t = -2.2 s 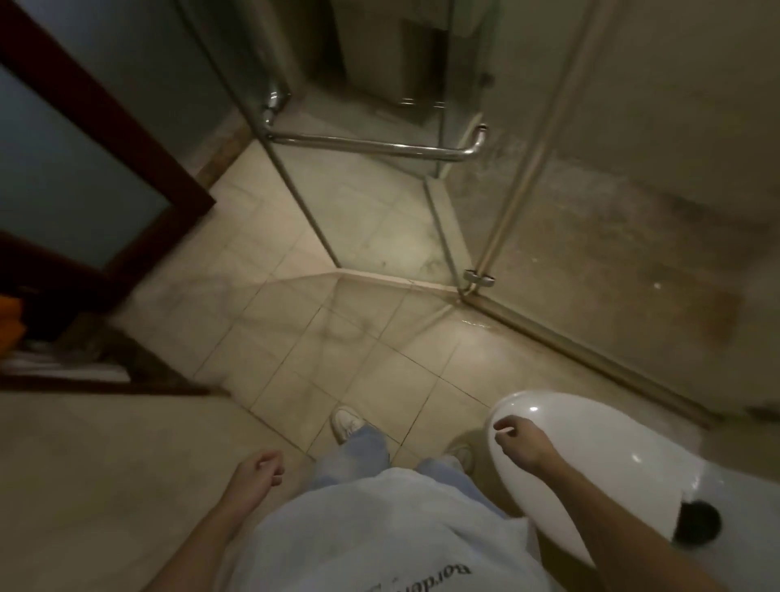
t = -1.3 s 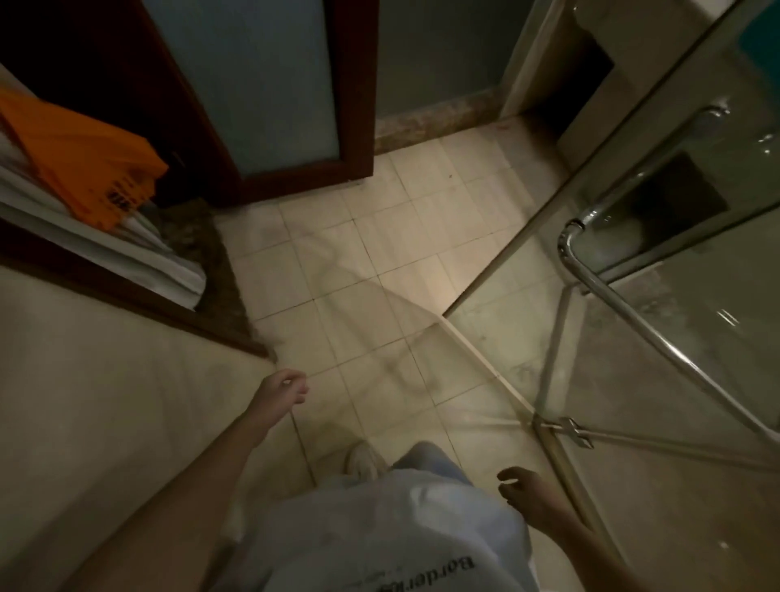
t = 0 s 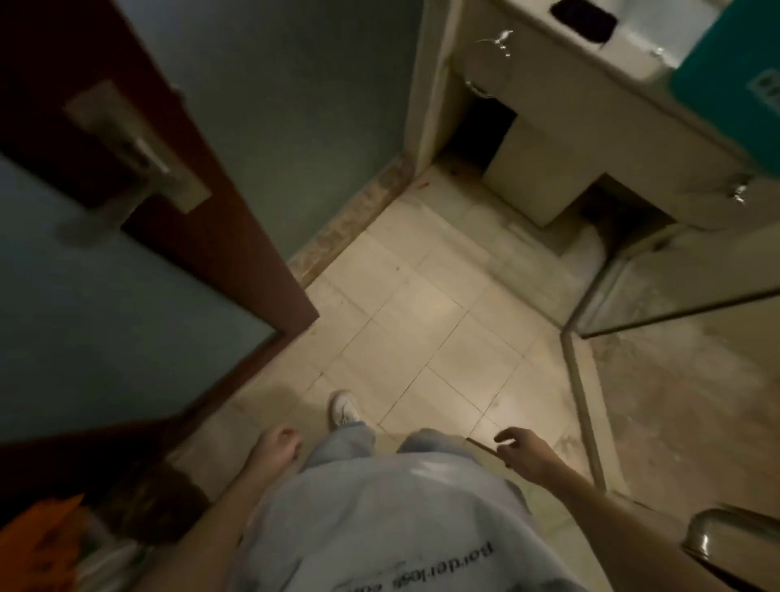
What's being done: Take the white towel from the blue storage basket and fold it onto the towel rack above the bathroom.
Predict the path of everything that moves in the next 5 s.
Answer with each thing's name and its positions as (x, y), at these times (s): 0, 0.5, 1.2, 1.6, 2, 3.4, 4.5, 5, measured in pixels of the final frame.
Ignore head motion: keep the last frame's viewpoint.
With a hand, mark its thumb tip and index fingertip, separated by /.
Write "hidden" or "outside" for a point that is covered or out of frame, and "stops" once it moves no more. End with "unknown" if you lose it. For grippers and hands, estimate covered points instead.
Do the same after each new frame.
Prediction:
folded white towel: hidden hidden outside outside outside (759, 97) (776, 86) outside
left hand: (295, 442)/(300, 446) (379, 253)/(378, 260) (459, 158)/(463, 161) (621, 39)/(622, 47) outside outside/(770, 38) (777, 41)/(759, 42) (760, 33)/(749, 46)
right hand: (501, 451)/(496, 445) (515, 374)/(511, 371) (604, 214)/(601, 213) (661, 203)/(661, 192) outside outside outside outside

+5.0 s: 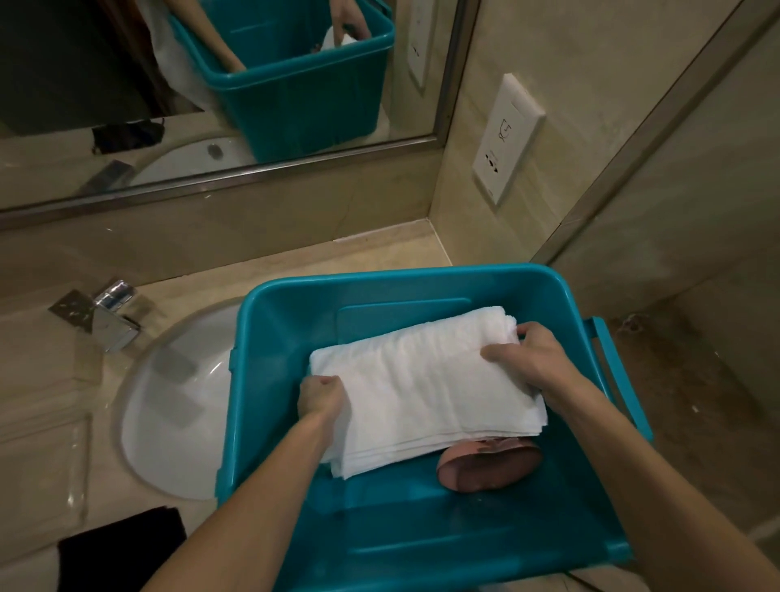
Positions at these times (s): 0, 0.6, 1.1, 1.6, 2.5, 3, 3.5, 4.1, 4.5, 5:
folded white towel: (423, 388) (434, 381) (443, 376) (464, 365) (414, 318) (402, 324) outside hidden hidden hidden
left hand: (332, 387)/(336, 389) (366, 378)/(353, 387) (377, 376)/(362, 385) (388, 367)/(387, 375) (285, 291)/(286, 281) (237, 265)/(251, 245) (335, 399)/(387, 347) unknown
right hand: (483, 350)/(508, 335) (483, 329)/(510, 317) (489, 324)/(520, 310) (526, 307)/(552, 297) (540, 285)/(531, 274) (565, 329)/(616, 299) unknown

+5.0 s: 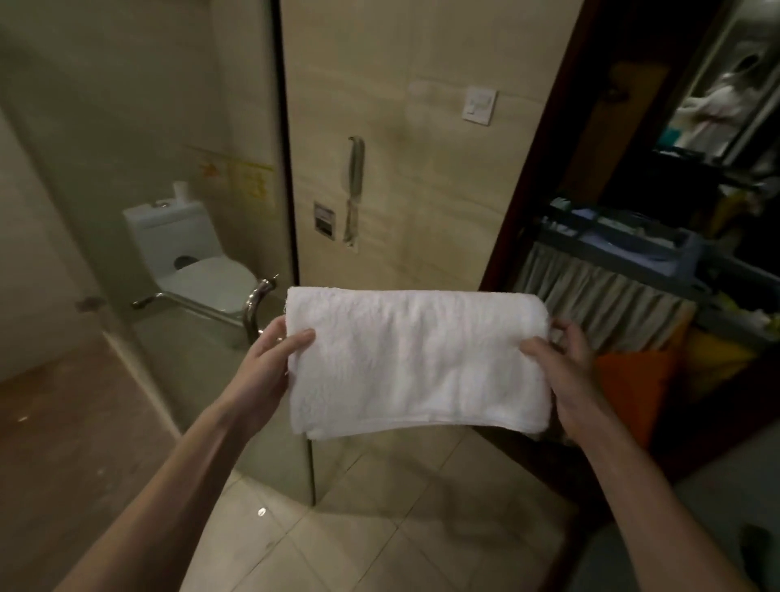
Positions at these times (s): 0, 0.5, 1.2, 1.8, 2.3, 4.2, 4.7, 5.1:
folded white towel: (418, 360) (436, 284) (364, 199) (258, 138) (212, 80) outside outside outside
left hand: (313, 332)/(315, 317) (365, 257)/(359, 250) (308, 197)/(305, 197) (203, 140)/(201, 139) (156, 68)/(151, 63) unknown
right hand: (518, 340)/(539, 317) (509, 272)/(527, 257) (399, 185)/(405, 177) (291, 123)/(294, 115) (246, 70)/(248, 63) outside unknown

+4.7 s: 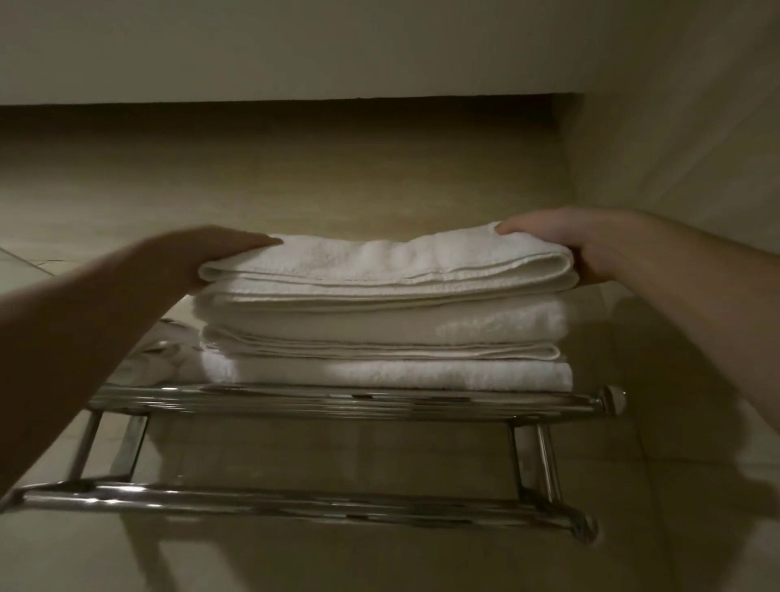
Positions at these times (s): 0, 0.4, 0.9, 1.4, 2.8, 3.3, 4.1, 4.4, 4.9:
folded white towel: (386, 251) (381, 274) (373, 307) (375, 314) hidden hidden hidden hidden hidden

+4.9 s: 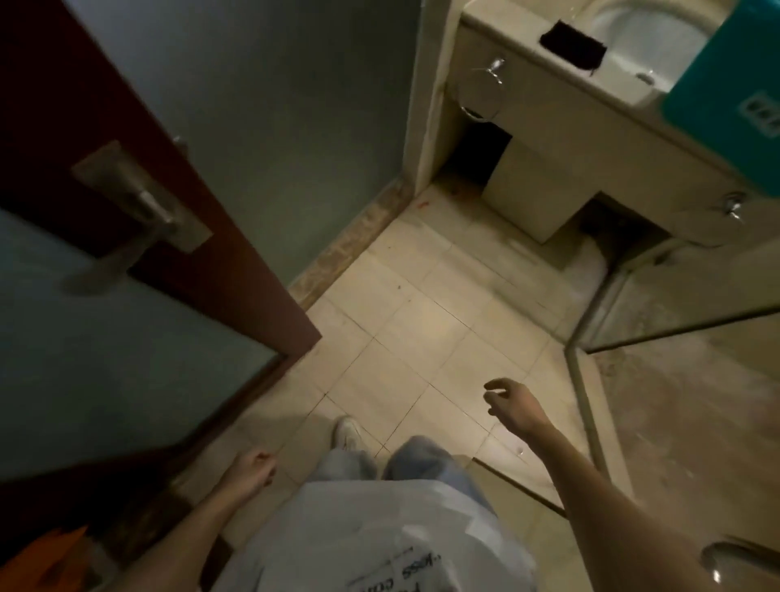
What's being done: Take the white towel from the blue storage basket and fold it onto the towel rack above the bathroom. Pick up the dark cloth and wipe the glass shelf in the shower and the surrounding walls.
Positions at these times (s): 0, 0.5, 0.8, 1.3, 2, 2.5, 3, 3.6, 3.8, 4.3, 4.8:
dark navy cloth: (573, 45) (573, 45) (573, 45) (573, 45) (573, 45) (572, 47) (567, 43) (618, 20) (609, 43) (583, 104) (703, 111)
left hand: (269, 468)/(273, 472) (390, 246)/(393, 249) (490, 169)/(489, 176) (508, 154)/(516, 153) (561, 43)/(563, 49) (562, 22)/(546, 26) (561, 22)/(551, 20) (594, 26)/(578, 49) (610, 28)/(598, 59) (599, 76)/(594, 91) (742, 72)/(745, 82)
right hand: (487, 399)/(484, 393) (530, 376)/(527, 377) (583, 295)/(578, 296) (698, 176)/(695, 171) (616, 43)/(611, 41) (599, 39)/(605, 39) (585, 39)/(589, 47) (627, 5)/(632, 6) (632, 8)/(636, 7) (599, 93)/(605, 96) (710, 106)/(713, 112)

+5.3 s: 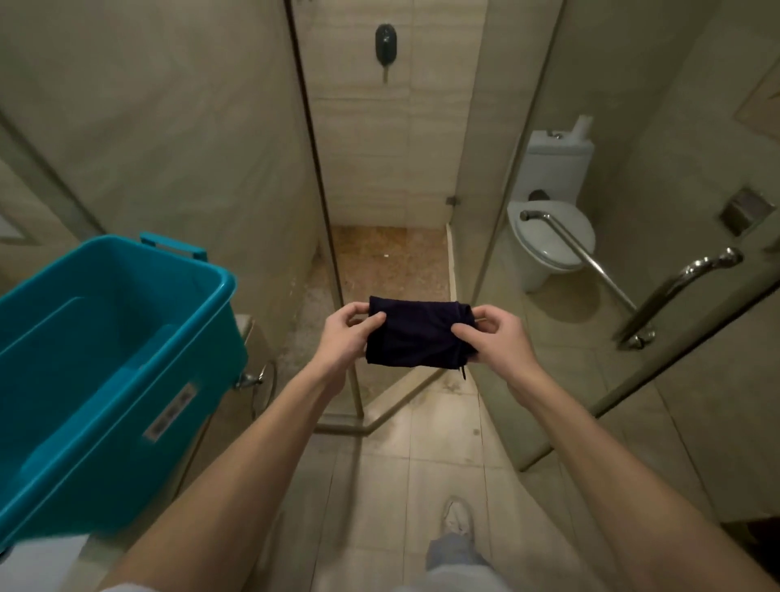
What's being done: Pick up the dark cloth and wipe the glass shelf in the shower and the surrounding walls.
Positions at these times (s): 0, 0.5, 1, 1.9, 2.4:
dark navy cloth: (418, 332) (439, 271) (410, 212) (316, 10) outside
left hand: (383, 315)/(384, 313) (414, 261)/(414, 261) (391, 208)/(391, 212) (297, 3)/(295, 3) outside
right hand: (456, 328)/(458, 325) (465, 257)/(467, 255) (425, 194)/(426, 193) outside outside

